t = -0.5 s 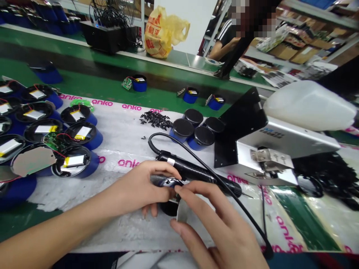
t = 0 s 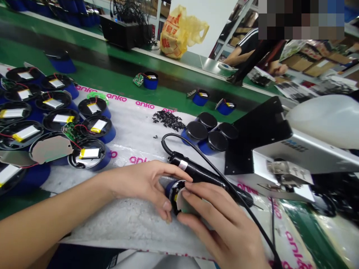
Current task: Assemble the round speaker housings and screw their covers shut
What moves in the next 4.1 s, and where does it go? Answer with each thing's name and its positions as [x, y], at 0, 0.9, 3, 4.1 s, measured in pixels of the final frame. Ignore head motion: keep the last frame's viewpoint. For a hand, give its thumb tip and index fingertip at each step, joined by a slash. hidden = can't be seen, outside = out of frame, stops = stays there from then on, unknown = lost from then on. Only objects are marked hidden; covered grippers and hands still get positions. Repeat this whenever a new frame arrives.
left hand: [176, 216]/[194, 183] [187, 200]/[194, 180] [191, 207]/[182, 188] [188, 208]/[183, 192]
right hand: [185, 212]/[184, 197] [191, 208]/[182, 189] unknown

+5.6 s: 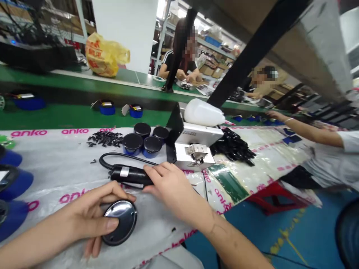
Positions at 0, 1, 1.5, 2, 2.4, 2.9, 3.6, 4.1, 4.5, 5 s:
round blue speaker housing: [117, 223] [150, 195] [152, 195] [151, 196] [151, 196] [150, 195] [147, 196] [147, 195] [140, 185] [142, 189]
round black cover: [119, 222] [155, 196] [156, 195] [155, 195] [156, 195] [156, 196] [155, 196] [155, 196] [144, 183] [145, 186]
black electric screwdriver: [147, 178] [264, 116] [225, 142] [186, 168] [238, 138] [251, 148] [163, 131] [210, 114] [278, 102] [215, 117]
left hand: [127, 220]/[127, 207] [163, 193]/[161, 184] [161, 194]/[165, 183] [159, 195]/[163, 184] [158, 206]/[164, 182] [156, 217]/[163, 180] [158, 216]/[160, 188] [159, 213]/[160, 180] [150, 199]/[153, 167] [151, 195]/[156, 173]
right hand: [144, 189]/[143, 171] [241, 133]/[211, 120] unknown

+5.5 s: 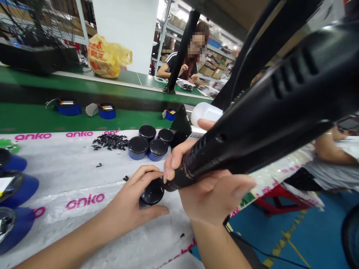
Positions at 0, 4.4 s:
round blue speaker housing: [149, 193] outside
round black cover: [152, 190] outside
black electric screwdriver: [261, 120] [165, 189]
white plastic glue bottle: [205, 114] [224, 183]
left hand: [165, 203]/[168, 180] [136, 259]/[144, 203]

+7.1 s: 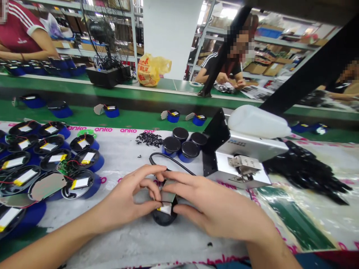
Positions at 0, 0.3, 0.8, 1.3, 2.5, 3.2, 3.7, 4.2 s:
round grey-backed circuit board: [168, 194] [162, 193] [169, 193] [169, 201] [163, 196] [168, 190] [177, 206] [172, 225]
left hand: [160, 204]/[166, 170] [157, 204]/[169, 179] [141, 144]/[139, 141] [149, 143]/[150, 143] [159, 180]/[161, 181] [160, 205]/[167, 177] [165, 228]/[174, 192] [166, 207]/[176, 195]
right hand: [174, 207]/[160, 195] [170, 192]/[160, 183] [171, 200]/[168, 198] [172, 212]/[165, 198] [164, 208]/[164, 196] [169, 198]/[164, 176] [176, 216]/[175, 194] [173, 231]/[172, 210]

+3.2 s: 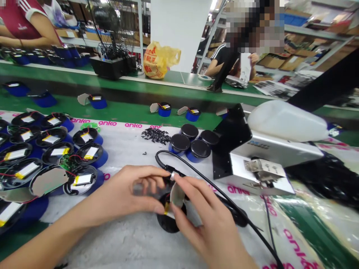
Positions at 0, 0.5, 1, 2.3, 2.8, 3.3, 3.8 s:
round grey-backed circuit board: [177, 195] [187, 213] [181, 234] [174, 218] [172, 215] [172, 213] [174, 217]
left hand: [169, 212]/[176, 180] [172, 235]/[182, 195] [175, 214]/[186, 200] [171, 213]/[178, 199] [167, 232]/[181, 197] [172, 213]/[182, 195] [173, 214]/[182, 196]
right hand: [178, 204]/[173, 178] [185, 223]/[185, 200] [181, 240]/[181, 217] [176, 229]/[169, 204] [177, 228]/[165, 211] [182, 221]/[168, 205] [181, 229]/[173, 210]

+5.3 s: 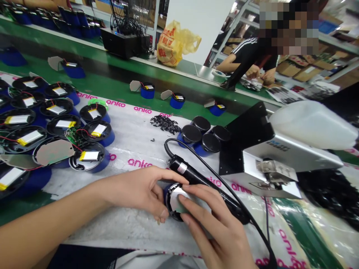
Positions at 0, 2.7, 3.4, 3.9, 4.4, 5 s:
round blue speaker housing: [176, 200] hidden [178, 206] [176, 206] [172, 206] [175, 208]
round black cover: hidden hidden [213, 222] [182, 207] [178, 207] [178, 209]
right hand: [191, 213]/[180, 198] [196, 228]/[189, 208] [202, 241]/[216, 198] [178, 229]/[180, 191] [177, 226]/[174, 192] [204, 192]/[204, 176]

